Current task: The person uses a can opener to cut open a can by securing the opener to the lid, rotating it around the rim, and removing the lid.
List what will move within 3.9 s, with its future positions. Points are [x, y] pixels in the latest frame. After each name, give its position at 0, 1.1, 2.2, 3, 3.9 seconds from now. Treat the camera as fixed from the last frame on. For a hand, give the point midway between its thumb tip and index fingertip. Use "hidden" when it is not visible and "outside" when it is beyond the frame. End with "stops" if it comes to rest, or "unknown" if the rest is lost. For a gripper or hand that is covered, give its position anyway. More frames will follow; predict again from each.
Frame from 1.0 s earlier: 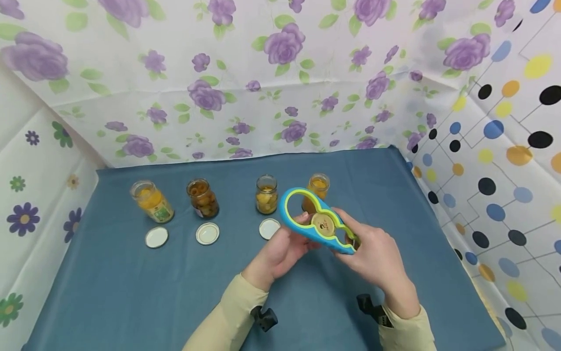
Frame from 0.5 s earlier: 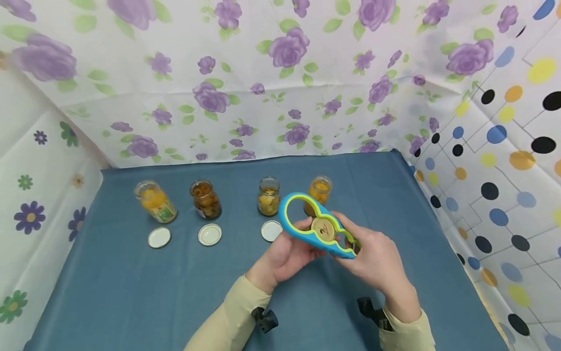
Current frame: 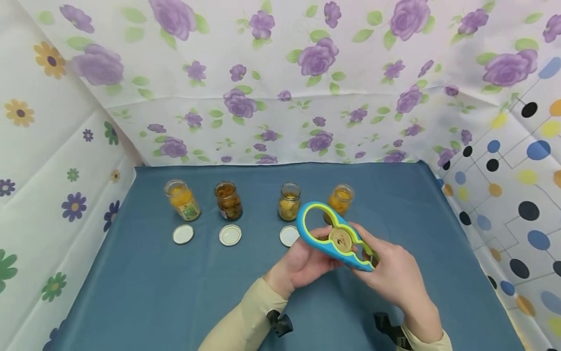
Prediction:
blue and green jar opener: [336, 236] [353, 229] [389, 233] [387, 234] [409, 223]
left hand: [336, 228] [334, 231] [342, 238] stops
right hand: [343, 241] [359, 238] [391, 244] [391, 245] [409, 234]

